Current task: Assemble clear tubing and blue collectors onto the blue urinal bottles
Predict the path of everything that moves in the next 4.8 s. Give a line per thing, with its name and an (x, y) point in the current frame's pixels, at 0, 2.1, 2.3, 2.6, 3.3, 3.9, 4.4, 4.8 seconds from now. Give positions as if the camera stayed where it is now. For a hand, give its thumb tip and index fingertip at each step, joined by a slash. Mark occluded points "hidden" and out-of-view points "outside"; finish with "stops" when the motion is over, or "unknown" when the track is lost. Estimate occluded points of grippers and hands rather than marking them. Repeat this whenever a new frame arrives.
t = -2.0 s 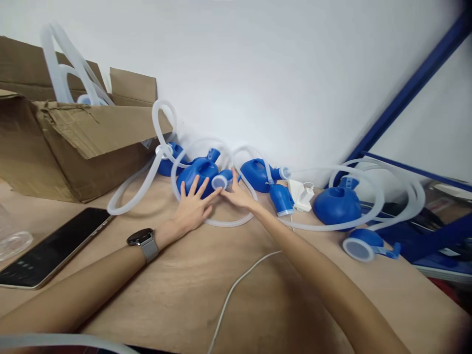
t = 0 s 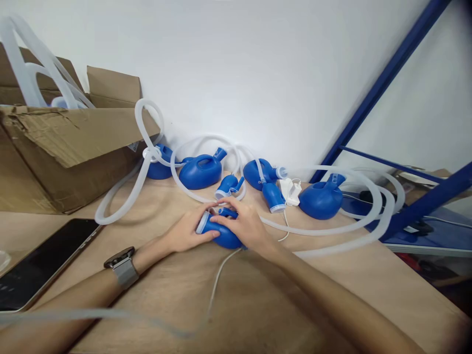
blue collector cup with handle: (222, 229) (217, 230) (220, 227) (230, 223) (237, 221) (225, 228) (214, 211) (212, 212)
clear tubing with connector cap: (391, 206) (368, 213) (376, 215) (380, 212) (384, 216) (356, 214) (366, 206) (374, 206)
translucent round lid with tab: (203, 223) (182, 218) (184, 219) (187, 224) (181, 217) (177, 213) stops
thin white collector ring: hidden (197, 224) (199, 220) (211, 216) (205, 216) (216, 218) (228, 221) (228, 221)
left hand: (218, 235)/(219, 206) (180, 195)/(182, 203) (184, 193)/(187, 201) (199, 201)/(199, 200) (212, 218)/(194, 226) (223, 229)/(216, 215) (206, 204)/(200, 205) (205, 203)/(199, 206)
right hand: (213, 217)/(215, 203) (213, 244)/(225, 224) (216, 241)/(227, 223) (226, 236)/(235, 214) (236, 231)/(239, 207) (228, 244)/(233, 212) (236, 220)/(237, 229) (236, 221)/(230, 226)

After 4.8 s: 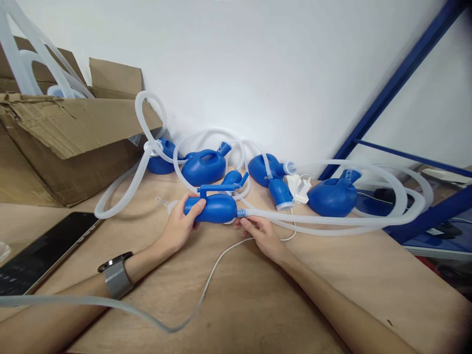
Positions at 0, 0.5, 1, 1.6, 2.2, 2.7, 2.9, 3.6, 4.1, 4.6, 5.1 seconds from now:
blue collector cup with handle: (214, 207) (211, 206) (228, 223) (240, 232) (235, 223) (240, 232) (239, 231) (228, 214) (220, 210) (218, 211) (216, 210)
clear tubing with connector cap: (420, 203) (421, 207) (424, 192) (413, 184) (411, 175) (410, 177) (409, 177) (425, 192) (423, 188) (419, 189) (423, 199)
left hand: (206, 198)/(200, 201) (204, 203)/(198, 198) (225, 219)/(214, 220) (227, 244)/(225, 219) (232, 231)/(226, 223) (232, 247)/(222, 231) (232, 246)/(221, 228) (219, 225)/(213, 204) (211, 218)/(205, 200) (210, 218)/(204, 201) (206, 216)/(202, 198)
right hand: (239, 218)/(233, 223) (260, 202)/(249, 199) (274, 191)/(273, 211) (280, 190)/(281, 203) (288, 191)/(286, 199) (286, 191)/(285, 200) (287, 186)/(285, 197) (260, 196)/(248, 206) (247, 218)/(244, 210) (250, 218)/(249, 215) (253, 216)/(252, 214)

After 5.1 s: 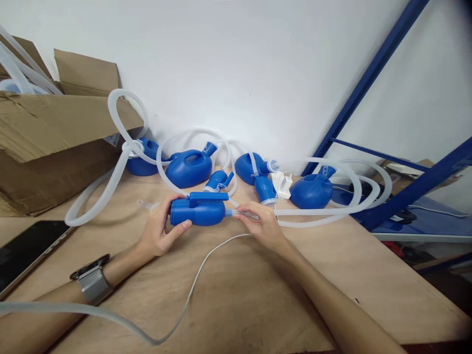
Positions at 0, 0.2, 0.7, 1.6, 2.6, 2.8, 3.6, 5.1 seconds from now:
blue collector cup with handle: (199, 210) (199, 212) (198, 219) (211, 226) (186, 202) (185, 200) (183, 200) (182, 197)
blue urinal bottle: (311, 191) (311, 191) (311, 191) (311, 191) (311, 191) (311, 191) (341, 184) (349, 62)
clear tubing with connector cap: (376, 191) (378, 190) (370, 193) (376, 185) (366, 197) (362, 194) (364, 199) (280, 49)
left hand: (188, 217)/(185, 199) (189, 218)/(185, 200) (190, 224)/(186, 206) (194, 232)/(203, 213) (180, 208)/(176, 186) (181, 207)/(176, 187) (183, 204)/(179, 190) (178, 199)/(177, 186)
right hand: (236, 214)/(235, 212) (232, 219)/(233, 213) (219, 232)/(223, 231) (232, 228)/(238, 224) (407, 184)/(392, 178) (354, 184)/(352, 185) (365, 162)/(352, 166) (363, 91)/(348, 84)

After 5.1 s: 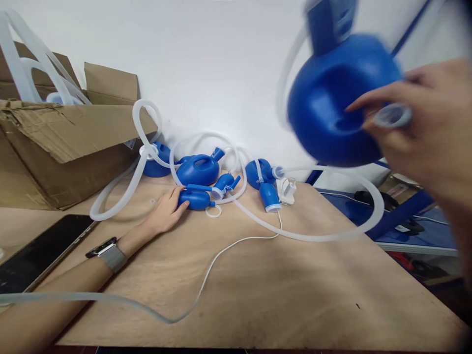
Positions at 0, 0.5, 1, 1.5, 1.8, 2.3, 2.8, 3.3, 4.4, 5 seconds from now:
blue collector cup with handle: (195, 199) (186, 198) (177, 199) (180, 194) stops
blue urinal bottle: (343, 98) (232, 191) (237, 201) (237, 202) (234, 201) (236, 201) (241, 215) (257, 210) (253, 211) (253, 213)
clear tubing with connector cap: (288, 74) (227, 119) (223, 136) (220, 138) (212, 138) (207, 135) (198, 127) (198, 140) (198, 142) (204, 141)
white bottle neck ring: hidden (178, 173) (186, 187) (188, 196) (188, 197) (188, 202) (195, 210) (201, 214) (199, 209) (200, 205)
left hand: (188, 200)/(186, 188) (183, 195)/(183, 186) (166, 186)/(165, 179) (181, 202)/(180, 178) (184, 195)/(182, 179) (187, 197)/(188, 192) (196, 196)/(191, 200) (203, 203)/(196, 219) (198, 193)/(190, 219) (196, 190)/(188, 210)
right hand: (359, 114)/(348, 104) (225, 215)/(218, 216) (232, 228)/(226, 229) (219, 281)/(218, 222) (240, 267)/(232, 217) (248, 226)/(258, 190) (241, 244)/(236, 221) (217, 219)/(214, 202) (218, 210)/(220, 208) (218, 204)/(212, 196)

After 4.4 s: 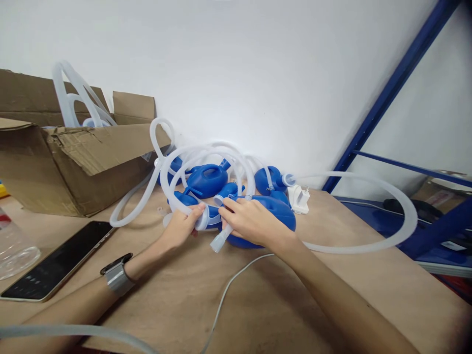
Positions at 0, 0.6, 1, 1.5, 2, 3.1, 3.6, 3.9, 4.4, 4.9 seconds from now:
blue urinal bottle: (262, 220) (263, 222) (264, 227) (268, 227) (268, 226) (273, 227) (273, 226) (274, 225) (276, 220) (277, 224)
clear tubing with connector cap: (205, 152) (210, 152) (219, 151) (213, 152) (223, 160) (231, 171) stops
white bottle neck ring: (206, 217) (207, 213) (213, 204) (211, 205) (208, 207) (201, 215) (205, 215) (205, 215) (209, 218) (209, 215)
left hand: (205, 201)/(198, 227) (203, 198)/(195, 218) (217, 225)/(213, 210) (205, 214)/(213, 203) (186, 190)/(182, 176) (211, 215)/(192, 225) (211, 215)/(196, 225) (211, 213)/(195, 224) (216, 228)/(208, 229) (215, 225)/(207, 227)
right hand: (225, 218)/(227, 216) (224, 212)/(219, 204) (233, 206)/(229, 207) (226, 224)/(219, 206) (231, 218)/(223, 204) (233, 223)/(219, 203) (235, 221)/(220, 207) (235, 218)/(221, 209) (234, 222)/(225, 213) (234, 222)/(229, 216)

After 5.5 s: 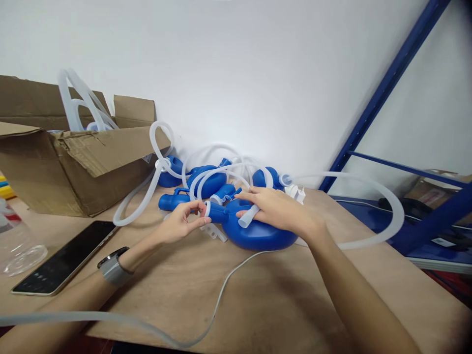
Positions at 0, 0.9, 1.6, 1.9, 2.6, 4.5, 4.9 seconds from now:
blue collector cup with handle: (174, 202) (174, 202) (174, 202) (174, 202) (174, 202) hidden (169, 176)
blue urinal bottle: (260, 225) (258, 225) (262, 227) (261, 228) (265, 235) (281, 250) (282, 251)
clear tubing with connector cap: (229, 167) (242, 159) (224, 164) (216, 165) (205, 175) (200, 213) (200, 213)
white bottle neck ring: (207, 208) (208, 200) (221, 195) (227, 192) (225, 201) hidden hidden
left hand: (213, 217)/(204, 218) (207, 209)/(207, 205) (223, 203)/(222, 202) (234, 194)/(216, 199) (226, 213)/(219, 210) unknown
right hand: (240, 211)/(233, 199) (286, 203)/(286, 189) (257, 201)/(234, 197) (226, 207)/(234, 197) (220, 216)/(229, 206) (251, 212)/(245, 188) (246, 203)/(245, 171)

